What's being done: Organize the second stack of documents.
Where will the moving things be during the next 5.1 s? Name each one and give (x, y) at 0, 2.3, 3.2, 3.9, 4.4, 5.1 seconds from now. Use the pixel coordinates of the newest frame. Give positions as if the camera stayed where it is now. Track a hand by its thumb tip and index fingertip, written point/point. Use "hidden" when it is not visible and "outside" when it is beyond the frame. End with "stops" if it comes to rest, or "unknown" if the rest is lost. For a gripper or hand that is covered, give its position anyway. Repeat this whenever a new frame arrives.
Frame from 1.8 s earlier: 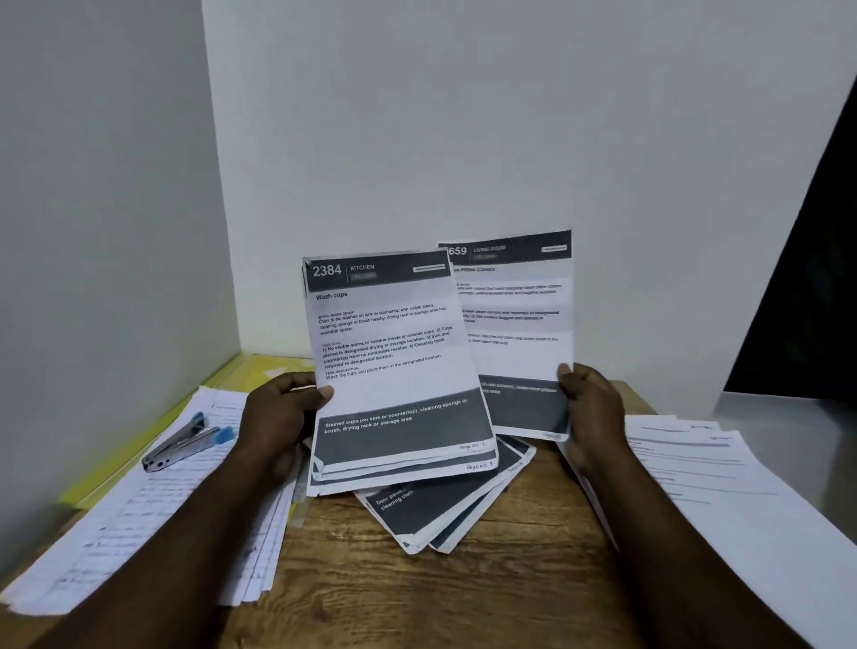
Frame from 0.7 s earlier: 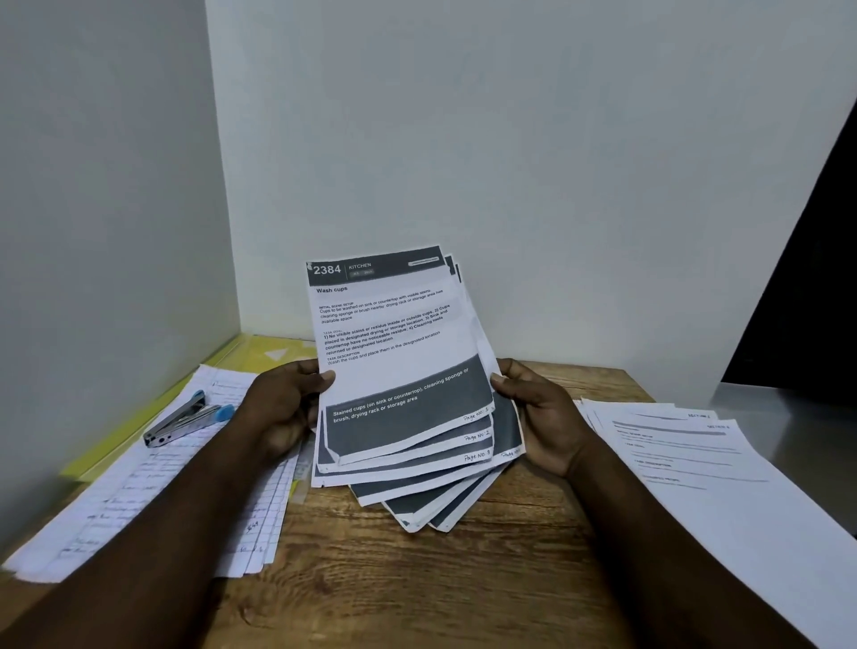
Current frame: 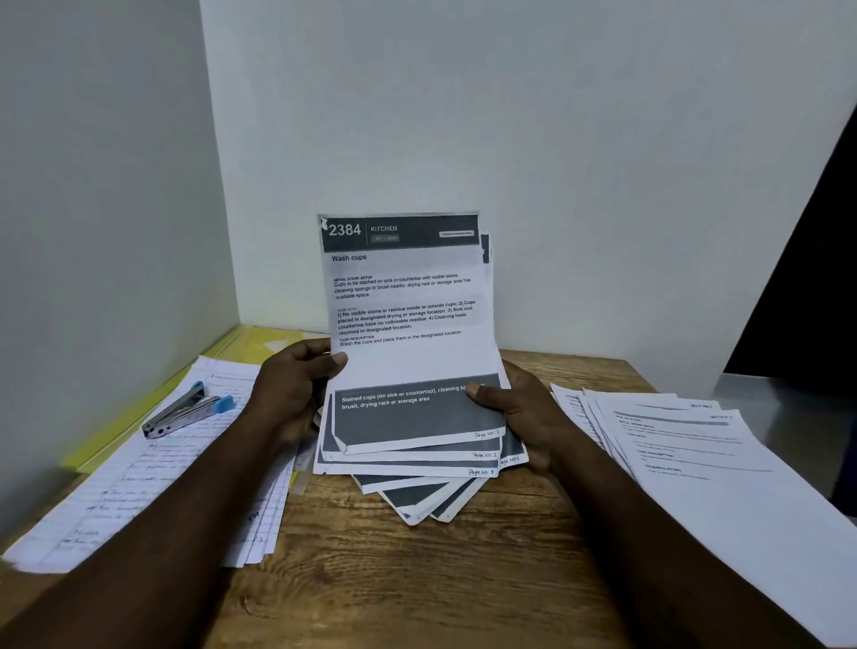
stack of printed sheets with '2384 Wash cups' on top: (408, 341) (414, 378) (419, 354) (337, 337) (327, 334) (354, 338)
printed sheet with 'Door panel' footer: (412, 496) (412, 496) (412, 496) (412, 496) (422, 426) (468, 351)
left hand: (344, 361)/(348, 349) (360, 348)/(343, 306) (376, 373)/(381, 363) (316, 365)/(316, 352) (308, 363)/(306, 350) (329, 362)/(330, 351)
right hand: (468, 388)/(465, 368) (467, 386)/(461, 372) (459, 377)/(456, 361) (535, 388)/(526, 399) (495, 414)/(510, 407) (532, 369)/(527, 361)

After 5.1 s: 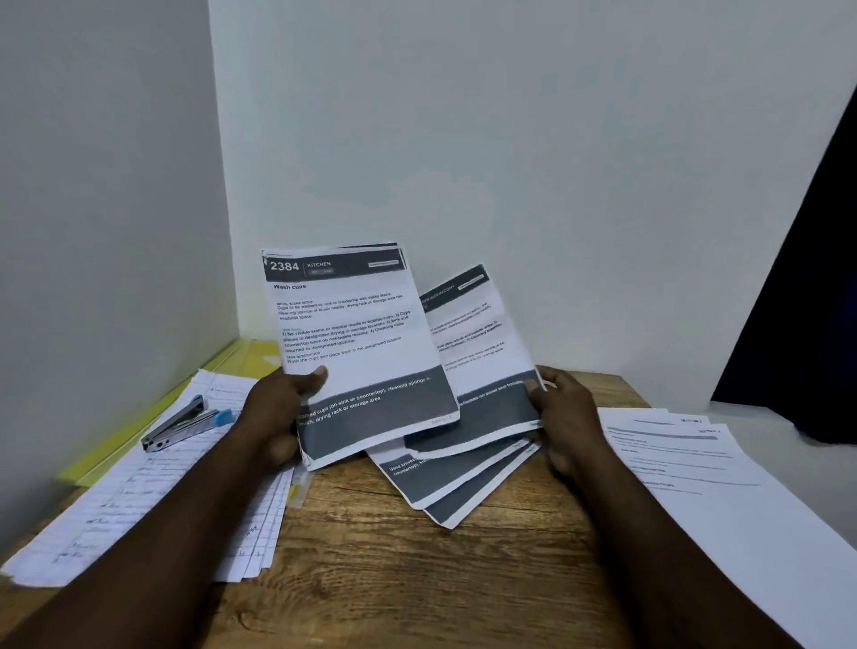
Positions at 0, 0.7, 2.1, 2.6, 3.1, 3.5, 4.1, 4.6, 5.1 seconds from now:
stack of printed sheets with '2384 Wash cups' on top: (355, 351) (363, 347) (432, 325) (391, 322) (334, 328) (338, 328) (346, 330) (351, 318) (350, 321)
printed sheet with 'Door panel' footer: (469, 364) (451, 347) hidden hidden hidden hidden hidden hidden hidden
printed sheet '2946 Kitchen': (431, 468) (431, 468) (431, 468) (431, 468) (435, 428) (445, 420) (456, 376) (462, 338) (466, 345)
printed sheet '3414 Living Room': (471, 492) (471, 492) (471, 492) (471, 492) (461, 484) (402, 479) stops
left hand: (329, 375)/(331, 363) (333, 375)/(338, 358) (395, 388)/(392, 377) (349, 364)/(348, 365) (327, 368)/(322, 369) (328, 370)/(323, 372) (335, 369)/(334, 370) (335, 369)/(340, 364) (335, 368)/(336, 363)
right hand: (530, 383)/(525, 374) (479, 400)/(459, 391) (457, 396)/(458, 384) (527, 346)/(499, 379) (497, 435)/(519, 433) (523, 403)/(542, 425) (520, 403)/(513, 385) (509, 390)/(503, 373) (519, 391)/(512, 374)

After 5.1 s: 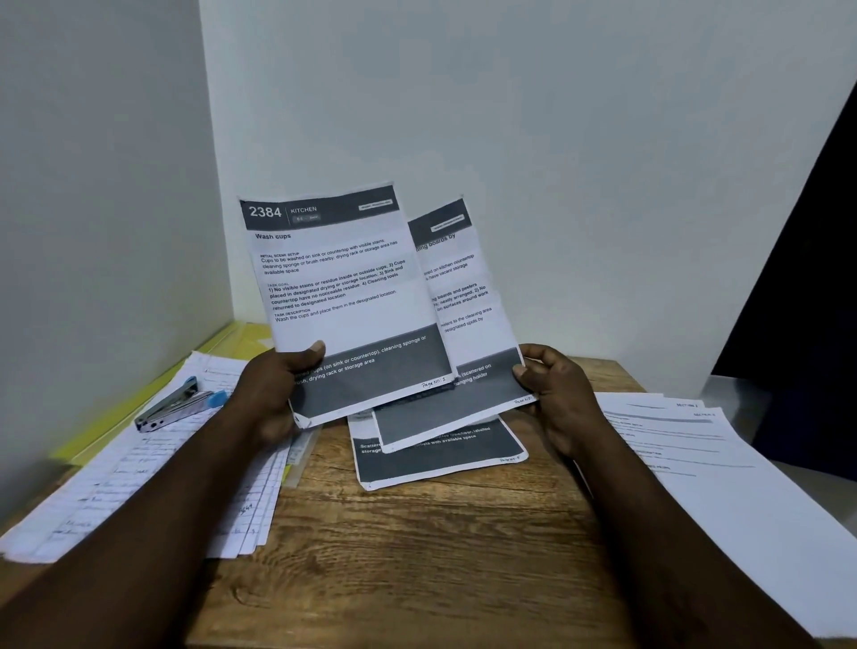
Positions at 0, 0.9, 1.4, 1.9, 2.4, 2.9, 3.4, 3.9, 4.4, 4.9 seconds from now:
stack of printed sheets with '2384 Wash cups' on top: (344, 302) (372, 308) (382, 310) (382, 310) (382, 324) (368, 317) (365, 317) (361, 317) (353, 312) (345, 302)
printed sheet '2946 Kitchen': (462, 325) (459, 436) (459, 436) (459, 436) (459, 436) (465, 415) (454, 420) (456, 410) (410, 429) (411, 413)
left hand: (329, 349)/(331, 345) (341, 355)/(343, 346) (343, 357)/(346, 346) (334, 354)/(333, 343) (345, 360)/(349, 348) (336, 355)/(338, 338) (333, 355)/(334, 341) (332, 353)/(330, 338) (328, 347)/(326, 340) (321, 345)/(321, 339)
right hand: (515, 373)/(509, 357) (477, 367)/(467, 372) (469, 392)/(471, 376) (472, 376)/(475, 378) (467, 381)/(468, 385) (491, 421)/(524, 413) (472, 412)/(508, 398) (507, 395)/(505, 390) (468, 400)/(473, 393) (468, 450)/(478, 400)

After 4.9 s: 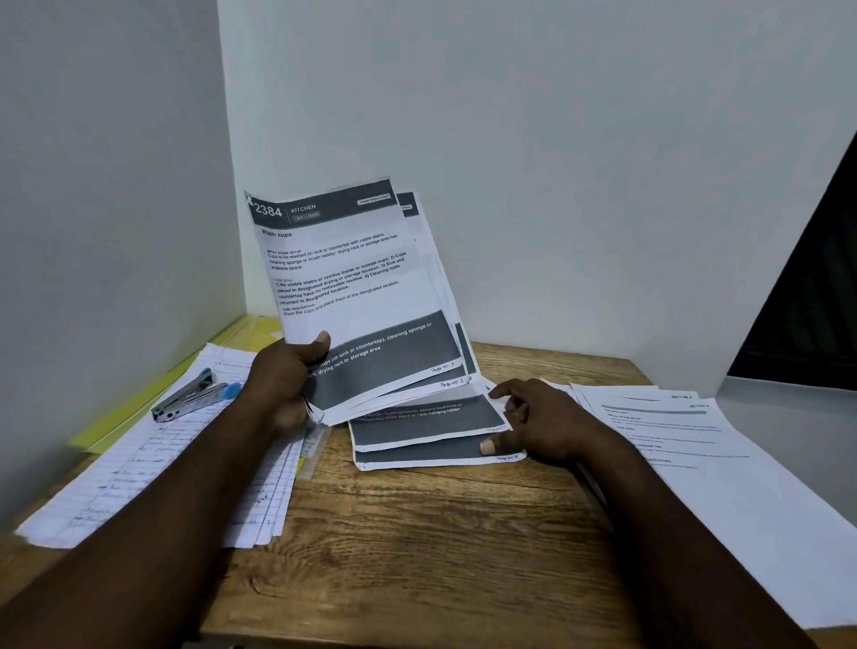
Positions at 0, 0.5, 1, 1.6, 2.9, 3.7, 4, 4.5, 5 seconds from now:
stack of printed sheets with '2384 Wash cups' on top: (358, 297) (357, 295) (360, 297) (364, 299) (364, 294) (380, 303) (372, 303) (300, 289) (319, 293)
printed sheet '2946 Kitchen': (422, 408) (431, 409) (437, 408) (423, 423) (394, 458) (394, 458) (394, 458) (387, 439) (380, 440)
printed sheet '3414 Living Room': (435, 451) (457, 447) (483, 422) (469, 440) (523, 460) stops
left hand: (334, 339)/(334, 333) (333, 337)/(335, 332) (334, 338)/(333, 333) (335, 338)/(333, 332) (336, 338)/(336, 330) (342, 344)/(340, 328) (328, 341)/(323, 328) (284, 331)/(274, 322) (297, 336)/(288, 324)
right hand: (480, 447)/(490, 396) (494, 432)/(504, 394) (530, 380)/(518, 387) (512, 417)/(507, 389) (526, 400)/(512, 393) (477, 383)/(490, 373) (491, 367)/(489, 355) (510, 421)/(518, 411) (494, 426)/(516, 424)

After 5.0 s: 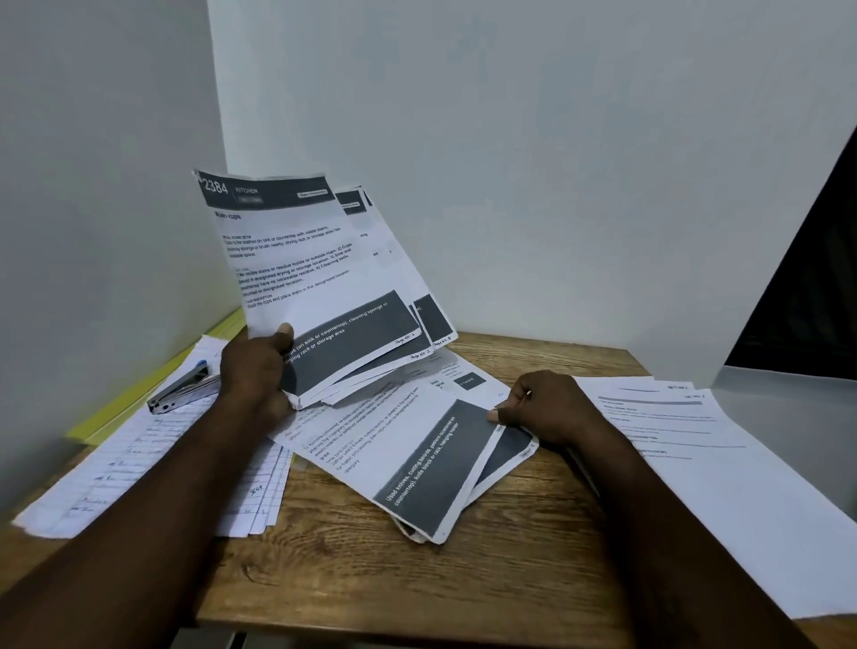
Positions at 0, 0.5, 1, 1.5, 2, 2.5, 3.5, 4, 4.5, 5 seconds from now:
stack of printed sheets with '2384 Wash cups' on top: (315, 284) (343, 302) (361, 293) (363, 302) (327, 296) (342, 305) (387, 297) (402, 299) (395, 285) (422, 307)
printed sheet '2946 Kitchen': (375, 431) (274, 374) stops
printed sheet '3414 Living Room': (502, 455) (502, 455) (502, 455) (502, 455) (502, 455) (503, 444) (503, 282) (573, 261) (512, 311) hidden
printed sheet with wide white margins, 'Knives and Cutting': (459, 375) (471, 388) (483, 396) (489, 381) (471, 379) (463, 343) (462, 446) stops
left hand: (293, 327)/(284, 315) (320, 330)/(318, 322) (332, 338)/(331, 322) (334, 339)/(331, 325) (314, 330)/(306, 316) (323, 335)/(315, 319) (354, 344)/(359, 326) (363, 346)/(371, 334) (362, 343)/(373, 328) (377, 345)/(365, 311)
right hand: (490, 416)/(512, 414) (491, 398)/(491, 396) (479, 401)/(500, 388) (531, 391)/(527, 380) (479, 384)/(499, 387) (494, 370)/(500, 383) (534, 318)/(521, 304) (606, 302)/(609, 295) (529, 325)/(519, 324) (467, 364)/(471, 340)

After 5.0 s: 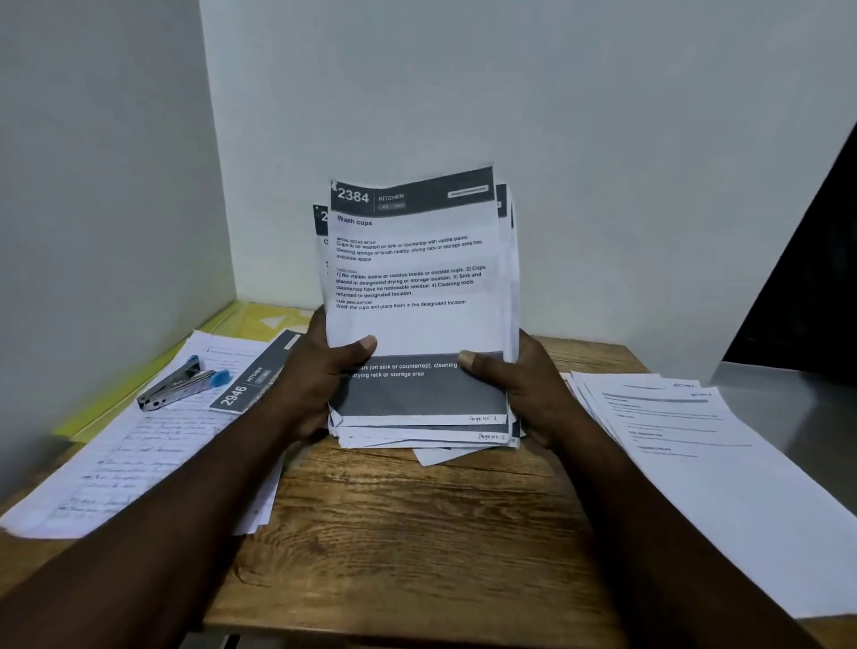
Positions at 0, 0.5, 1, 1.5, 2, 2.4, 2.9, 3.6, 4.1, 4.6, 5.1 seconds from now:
stack of printed sheets with '2384 Wash cups' on top: (418, 302) (420, 313) (438, 265) (433, 281) (438, 292) (431, 302) (379, 315) (391, 319) (400, 309) (403, 306) (407, 303)
printed sheet with wide white margins, 'Knives and Cutting': (449, 452) (449, 452) (449, 452) (449, 452) (449, 452) (449, 452) (477, 407) (495, 398) (515, 269) (491, 299) hidden
left hand: (373, 341)/(361, 307) (387, 360)/(396, 341) (376, 324)/(382, 312) (383, 300)/(384, 309) (388, 313)/(399, 325) (393, 348)/(393, 341) (358, 347)/(358, 348) (365, 351)/(366, 347) (370, 343)/(374, 335) (366, 334)/(368, 330) (372, 333)/(380, 326)
right hand: (464, 361)/(467, 336) (457, 374)/(458, 351) (474, 351)/(471, 341) (481, 329)/(483, 319) (472, 346)/(471, 335) (476, 334)/(471, 336) (495, 402)/(529, 390) (507, 390)/(528, 380) (544, 323)/(531, 319) (494, 348)/(475, 333) (490, 342)/(470, 331)

